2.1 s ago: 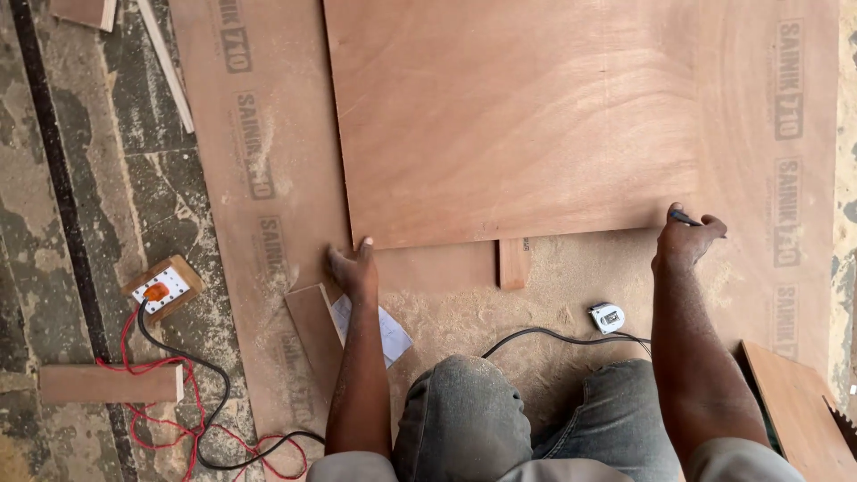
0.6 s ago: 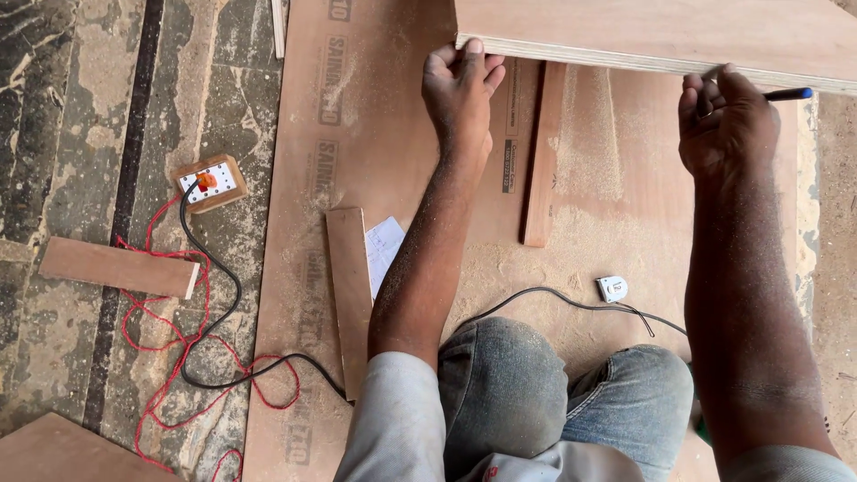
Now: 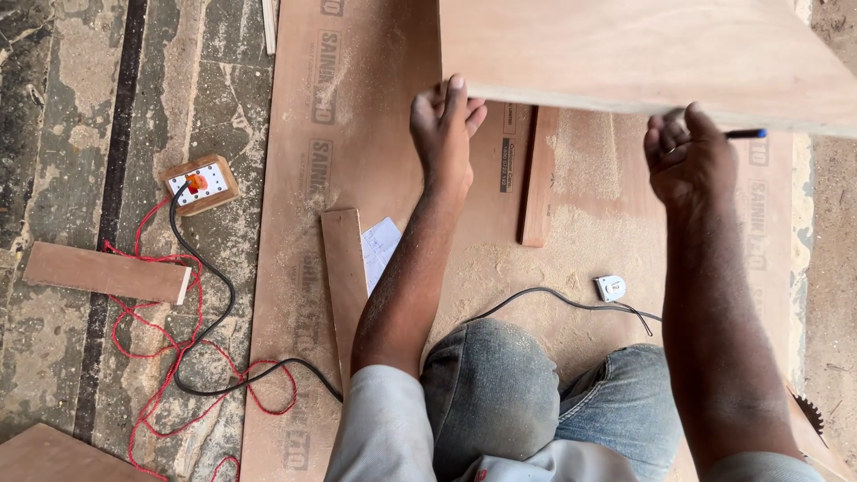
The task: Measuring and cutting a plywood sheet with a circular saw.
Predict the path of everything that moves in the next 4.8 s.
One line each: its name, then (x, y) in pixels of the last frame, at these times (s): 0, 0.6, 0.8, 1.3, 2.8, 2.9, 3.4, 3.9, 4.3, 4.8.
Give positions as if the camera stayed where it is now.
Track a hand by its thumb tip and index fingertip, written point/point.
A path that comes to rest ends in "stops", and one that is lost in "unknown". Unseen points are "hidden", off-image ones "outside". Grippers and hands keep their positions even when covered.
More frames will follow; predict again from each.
plywood panel: (629, 47) (574, 73) (579, 74) (579, 79) (590, 80) (585, 85) (575, 99) (598, 154) stops
black pen with blue tip: (737, 134) (634, 231) (701, 190) hidden hidden hidden hidden hidden hidden hidden
white tape measure: (609, 288) (609, 288) (609, 288) (609, 288) (609, 288) (609, 288) (594, 251) (566, 219) (529, 197) (608, 173)
left hand: (455, 81)/(455, 87) (427, 166)/(430, 169) (423, 152)/(424, 154) (425, 137)/(426, 139) (453, 143)/(438, 122) (450, 150)/(436, 127) (445, 158)/(430, 137) (496, 175)/(486, 179) (515, 184)/(506, 193) (419, 151)/(408, 159)
right hand: (699, 111)/(680, 116) (617, 210)/(607, 206) (680, 208)/(663, 220) outside (648, 158)/(635, 168) (641, 166)/(630, 174) (580, 256)/(599, 239) (562, 210)/(565, 209) (520, 204)/(531, 180) (597, 177)/(598, 173)

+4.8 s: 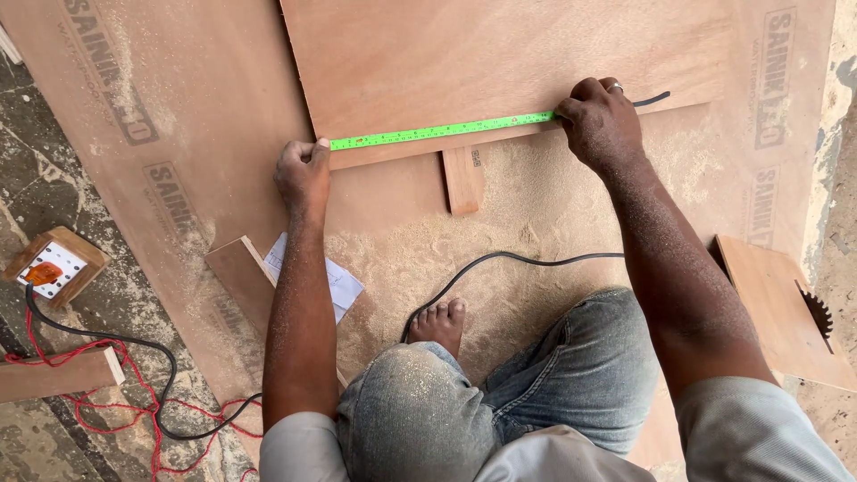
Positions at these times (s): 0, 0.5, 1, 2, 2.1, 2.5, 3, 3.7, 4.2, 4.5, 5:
white tape measure: (573, 112) (564, 117) (572, 220) (613, 225) (613, 225) (613, 225) (629, 211) (638, 213) (645, 215) (642, 231) (636, 262)
left hand: (324, 143)/(316, 154) (324, 150)/(317, 155) (262, 226)/(254, 215) (362, 324)/(349, 294) (362, 324)/(349, 294) (366, 305)/(359, 288) (375, 308)/(364, 297) (373, 315)/(355, 292) (363, 305)/(351, 281) (357, 289)/(355, 300) (365, 305)/(350, 279)
right hand: (559, 120)/(561, 113) (549, 123)/(551, 112) (563, 222)/(564, 214) (493, 354)/(488, 325) (491, 350)/(488, 322) (590, 243)/(604, 217) (616, 224)/(628, 191) (637, 152)/(665, 87) (630, 201)/(649, 169) (585, 219)/(620, 163) (517, 305)/(517, 272)

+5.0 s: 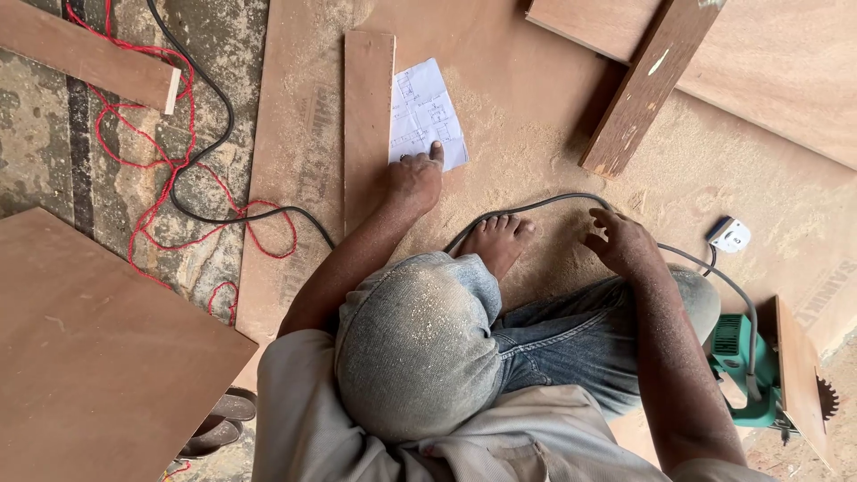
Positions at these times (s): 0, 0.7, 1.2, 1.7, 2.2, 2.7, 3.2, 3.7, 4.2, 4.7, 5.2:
black power cord: (587, 195) (587, 195) (587, 195) (587, 195) (587, 195) (576, 194) (552, 243) (547, 278) (531, 280) (527, 288) (535, 255)
left hand: (435, 170)/(433, 139) (441, 165)/(430, 144) (445, 161)/(424, 156) (434, 174)/(433, 139) (432, 175)/(431, 139) (435, 160)/(420, 154) (438, 157)/(419, 153) (434, 163)/(421, 142) (430, 160)/(427, 124) (431, 154)/(420, 133) (432, 168)/(425, 166)
right hand: (580, 239)/(593, 213) (581, 235)/(591, 216) (580, 232)/(591, 215) (579, 231)/(589, 213) (565, 238)/(575, 201) (563, 241)/(567, 193) (561, 246)/(563, 240) (563, 280)/(557, 271) (512, 282)/(515, 284) (522, 275)/(530, 267) (544, 259)/(547, 252)

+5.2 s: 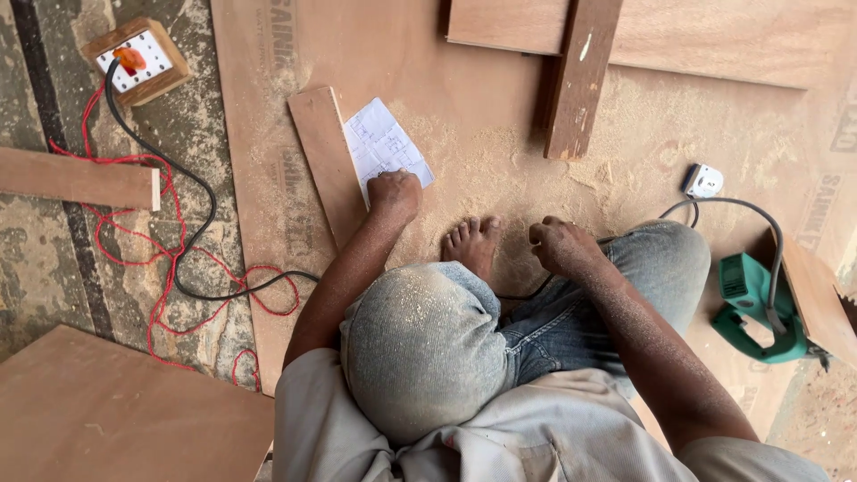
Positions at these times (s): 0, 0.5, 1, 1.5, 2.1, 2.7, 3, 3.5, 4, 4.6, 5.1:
long dark wooden straightedge: (592, 37) (592, 37) outside outside outside outside outside outside outside outside outside
green circular saw with plywood base: (783, 305) (783, 305) (783, 305) (783, 305) (783, 305) (783, 305) (783, 305) (783, 305) (783, 305) (721, 287) (748, 279)
left hand: (404, 200)/(398, 200) (435, 162)/(418, 146) outside outside outside outside outside outside (570, 0)/outside (561, 21)/outside (554, 27)/outside
right hand: (534, 252)/(535, 244) (569, 222)/(568, 208) (548, 92)/(560, 76) (556, 36)/(551, 33) (552, 30)/(550, 26) (553, 29)/(549, 23) (551, 31)/(548, 26) (553, 29)/(549, 25) (644, 196)/(643, 191) (685, 331)/(673, 307) (751, 337)/(748, 327)

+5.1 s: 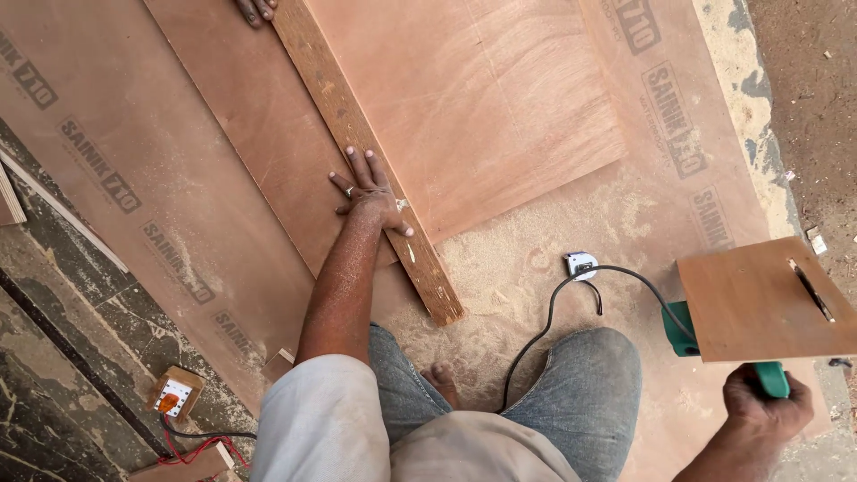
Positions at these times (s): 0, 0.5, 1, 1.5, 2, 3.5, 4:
long dark wooden straightedge: (359, 150) (375, 170) (373, 177) (377, 189) (375, 195) stops
green circular saw with plywood base: (750, 311) (728, 256) (505, 257) (497, 275) (490, 272) (432, 156) (407, 107)
left hand: (411, 233)/(369, 152) (423, 241)/(383, 165) (418, 246)/(381, 176) (421, 253)/(381, 182) (420, 259)/(382, 187) (428, 270)/(391, 207) (426, 275)/(392, 211)
right hand: (792, 373)/(785, 359) (765, 269)/(783, 245) (509, 298)/(527, 276) (495, 325)/(510, 305) (492, 312)/(505, 302) (431, 183)/(443, 169) (398, 126)/(411, 111)

